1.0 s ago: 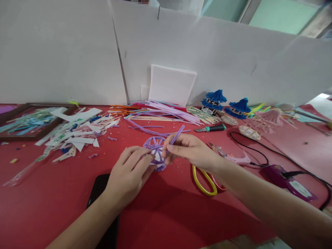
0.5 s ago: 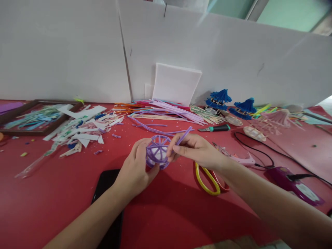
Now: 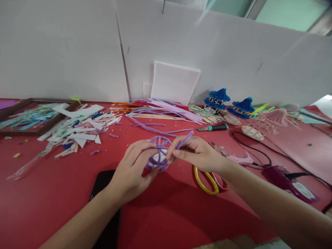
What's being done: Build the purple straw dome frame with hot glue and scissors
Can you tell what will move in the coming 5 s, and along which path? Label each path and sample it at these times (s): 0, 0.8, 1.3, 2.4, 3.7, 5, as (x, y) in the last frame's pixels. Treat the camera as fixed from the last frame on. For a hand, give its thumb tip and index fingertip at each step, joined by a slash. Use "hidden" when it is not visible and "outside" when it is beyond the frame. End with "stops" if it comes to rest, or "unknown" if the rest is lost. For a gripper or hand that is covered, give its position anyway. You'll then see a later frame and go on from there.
purple straw dome frame: (159, 154) (158, 153) (158, 153) (159, 153) (159, 155) (165, 157)
left hand: (155, 163)/(158, 153) (153, 165)/(159, 166) (157, 163)/(154, 155) (156, 162)/(158, 163) (162, 167)/(144, 145) (159, 158)/(161, 152)
right hand: (171, 152)/(169, 157) (172, 156)/(170, 159) (172, 156)/(169, 159) (172, 155)/(169, 156) (172, 163)/(168, 165) (184, 180)/(164, 172)

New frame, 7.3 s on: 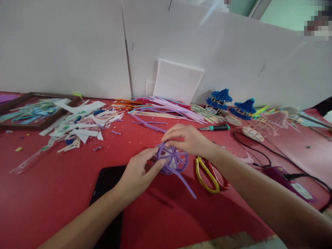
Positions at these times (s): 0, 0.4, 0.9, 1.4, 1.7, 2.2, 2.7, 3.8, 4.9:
purple straw dome frame: (173, 158) (174, 164) (174, 165) (175, 166) (174, 165) (170, 162) (167, 153) (169, 155) (169, 156)
left hand: (164, 160)/(166, 152) (166, 162)/(167, 153) (168, 163)/(169, 158) (166, 164)/(158, 156) (165, 162)/(157, 154) (163, 159)/(154, 151) (164, 163)/(160, 152) (163, 161)/(167, 166) (162, 161)/(164, 168)
right hand: (165, 144)/(162, 145) (165, 148)/(164, 152) (162, 148)/(162, 152) (162, 154)/(163, 157) (159, 151)/(160, 155) (157, 147)/(155, 151) (178, 160)/(172, 163) (179, 163)/(170, 167) (177, 155)/(181, 139)

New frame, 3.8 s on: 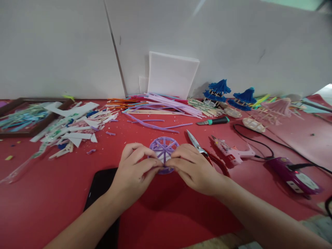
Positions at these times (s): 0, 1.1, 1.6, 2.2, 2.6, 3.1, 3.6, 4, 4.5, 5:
purple straw dome frame: (164, 154) (164, 155) (163, 156) (153, 154) (158, 156) stops
pink hot glue gun: (231, 151) (231, 151) (231, 151) (231, 151) (231, 151) (231, 151) (228, 149) (216, 158) (195, 160) (196, 158)
left hand: (158, 162)/(162, 166) (157, 161)/(159, 169) (157, 164)/(160, 167) (160, 167)/(164, 155) (160, 165)/(165, 154) (159, 164)/(163, 154) (160, 163)/(164, 153) (159, 164)/(164, 154) (162, 167)/(167, 156) (160, 166)/(167, 155)
right hand: (174, 163)/(166, 167) (171, 154)/(175, 137) (132, 106)/(147, 112) (127, 103)/(130, 112) (174, 94)/(182, 111) (214, 118)/(221, 131) (243, 156)/(231, 146) (220, 166)/(221, 167) (205, 168)/(207, 168) (204, 166)/(212, 167)

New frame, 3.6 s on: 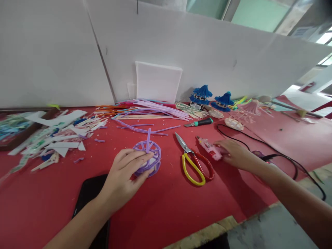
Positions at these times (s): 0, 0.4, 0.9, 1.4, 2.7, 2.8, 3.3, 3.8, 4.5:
pink hot glue gun: (213, 149) (196, 157) (177, 161) (177, 159) (186, 149) (186, 149) (188, 146) (205, 150) (205, 150)
left hand: (149, 166)/(152, 156) (148, 167)/(152, 157) (150, 170)/(155, 158) (149, 169)/(155, 158) (149, 169)/(155, 158) (149, 169)/(155, 158) (149, 170)/(154, 158) (150, 169)/(150, 158) (146, 168)/(144, 165)
right hand: (226, 154)/(216, 146) (201, 163)/(202, 164) (189, 167)/(191, 167) (188, 165)/(195, 165) (197, 157)/(198, 157) (198, 157)/(198, 158) (197, 152)/(194, 150) (224, 144)/(212, 138) (161, 150)/(156, 154)

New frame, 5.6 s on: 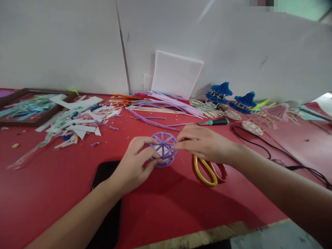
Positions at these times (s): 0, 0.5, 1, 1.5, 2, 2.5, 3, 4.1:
left hand: (155, 156)/(157, 158) (163, 159)/(164, 157) (161, 157)/(164, 156) (161, 158)/(165, 154) (161, 158)/(167, 152) (158, 158)/(155, 137) (158, 161)/(159, 139) (158, 161)/(160, 158)
right hand: (184, 142)/(175, 150) (184, 152)/(179, 155) (185, 156)/(178, 158) (187, 154)/(176, 161) (177, 156)/(169, 161) (172, 155)/(167, 162) (173, 158)/(167, 164) (169, 165)/(165, 166)

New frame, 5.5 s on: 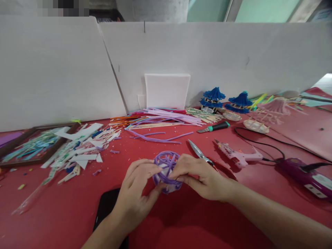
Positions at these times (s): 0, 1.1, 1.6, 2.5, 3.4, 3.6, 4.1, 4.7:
left hand: (161, 180)/(162, 171) (161, 186)/(163, 180) (163, 187)/(165, 179) (148, 166)/(145, 158) (134, 156)/(134, 155) (144, 160)/(139, 163) (145, 161)/(142, 157) (121, 152)/(130, 168)
right hand: (179, 177)/(170, 181) (181, 179)/(169, 181) (180, 184)/(180, 181) (176, 177)/(175, 183) (176, 178)/(175, 183) stops

